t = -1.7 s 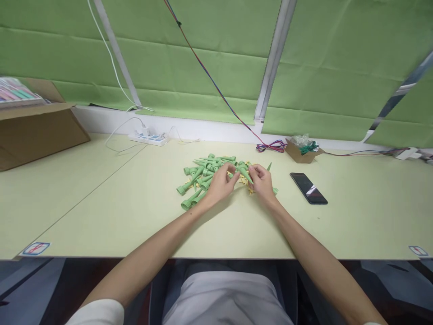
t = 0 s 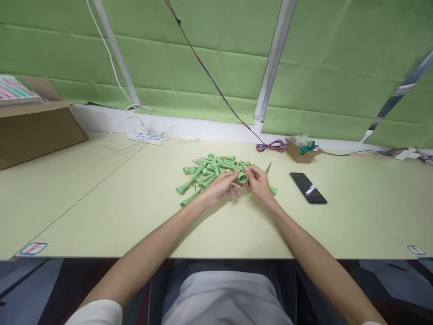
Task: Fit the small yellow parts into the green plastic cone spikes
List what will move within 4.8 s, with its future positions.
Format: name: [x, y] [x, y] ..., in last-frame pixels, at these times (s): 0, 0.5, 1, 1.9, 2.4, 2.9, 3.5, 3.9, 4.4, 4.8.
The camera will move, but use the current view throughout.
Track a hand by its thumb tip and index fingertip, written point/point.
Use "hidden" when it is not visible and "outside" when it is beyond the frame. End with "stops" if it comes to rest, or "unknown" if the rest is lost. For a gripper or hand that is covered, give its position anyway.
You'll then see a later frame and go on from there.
green plastic cone spike: [242, 177] [240, 178] [240, 174] [241, 175] [240, 178] [239, 179] [240, 177] [238, 174] [236, 170] [237, 171]
small yellow part: [245, 169] [241, 174] [244, 172] [245, 172] [242, 174] [241, 173] [242, 174] [242, 171] [236, 177] [235, 178]
left hand: [242, 170]/[241, 179] [246, 177]/[237, 185] [241, 178]/[236, 187] [240, 180]/[236, 187] [244, 178]/[236, 187] [244, 176]/[237, 183] [243, 175]/[235, 186] [240, 175]/[236, 182] [241, 173]/[237, 179] [241, 170]/[236, 180]
right hand: [244, 167]/[246, 176] [241, 170]/[246, 180] [241, 170]/[247, 179] [241, 170]/[246, 180] [241, 172]/[246, 181] [242, 173]/[245, 181] [242, 171]/[246, 179] [242, 170]/[246, 178] [231, 178]/[239, 182] [231, 181]/[238, 183]

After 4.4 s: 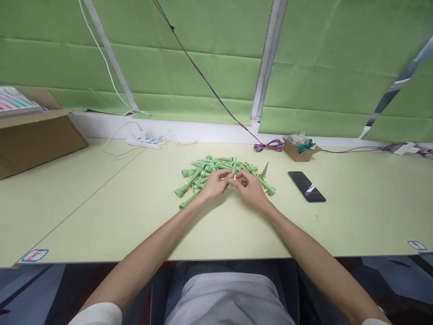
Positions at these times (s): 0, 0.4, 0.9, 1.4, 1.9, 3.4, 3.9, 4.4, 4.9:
green plastic cone spike: [233, 172] [234, 172] [233, 171] [233, 172] [232, 188] [229, 193] stops
left hand: [239, 174]/[235, 180] [238, 171]/[235, 181] [237, 169]/[233, 181] [239, 173]/[235, 179] [232, 192]/[233, 185] [226, 178]/[229, 179] stops
right hand: [229, 180]/[237, 183] [229, 182]/[237, 184] [229, 182]/[236, 184] [230, 181]/[235, 183] [238, 171]/[244, 181] [248, 181]/[240, 174] [249, 184]/[242, 178] [250, 183]/[243, 178] [246, 180]/[242, 177]

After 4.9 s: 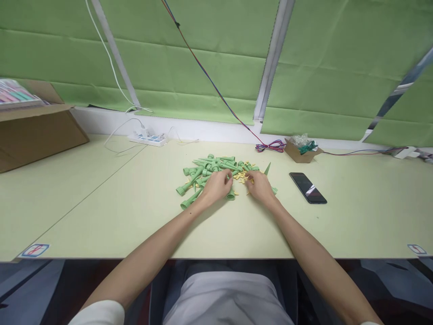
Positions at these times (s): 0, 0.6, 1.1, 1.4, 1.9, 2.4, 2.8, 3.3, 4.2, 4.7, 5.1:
green plastic cone spike: [231, 192] [231, 192] [231, 192] [231, 192] [231, 192] [231, 192] [231, 192] [232, 192] [235, 191] [232, 184] [231, 178]
small yellow part: [246, 179] [238, 176] [237, 176] [239, 176] [237, 176] [242, 173] [243, 172] [242, 172] [242, 173] [244, 171] [245, 170]
left hand: [231, 178]/[233, 180] [237, 177]/[240, 175] [236, 177]/[240, 178] [236, 178]/[239, 181] [236, 179]/[236, 185] [235, 179]/[236, 183] [233, 178]/[234, 179] [239, 188]/[235, 192] [245, 200]/[241, 196] [238, 190]/[239, 180] [238, 183]/[238, 175]
right hand: [248, 180]/[243, 177] [239, 175]/[239, 173] [238, 175]/[239, 175] [240, 173]/[239, 176] [238, 175]/[239, 179] [241, 172]/[243, 176] [241, 171]/[243, 176] [240, 172]/[242, 177] [240, 173]/[242, 177] [242, 170]/[243, 175] [243, 170]/[244, 174]

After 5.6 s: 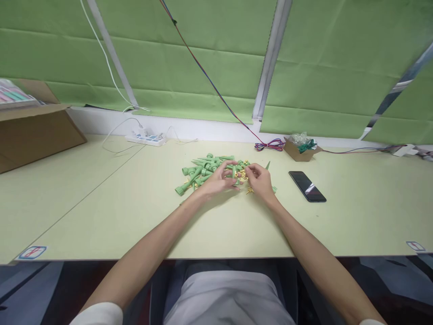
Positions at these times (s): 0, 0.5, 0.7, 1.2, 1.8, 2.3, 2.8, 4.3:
small yellow part: [245, 168] [245, 167] [245, 167] [246, 167] [245, 168] [244, 169] [243, 170] [234, 176]
left hand: [241, 181]/[238, 164] [241, 179]/[237, 160] [242, 179]/[235, 158] [243, 175]/[240, 175] [245, 179]/[239, 177] [244, 179]/[236, 176] [240, 172]/[233, 176] [239, 171]/[232, 177]
right hand: [245, 167]/[245, 171] [245, 167]/[245, 171] [245, 167]/[245, 172] [244, 166]/[245, 172] [244, 167]/[244, 173] [244, 168]/[244, 173] [242, 169]/[243, 173] [235, 177]/[234, 177]

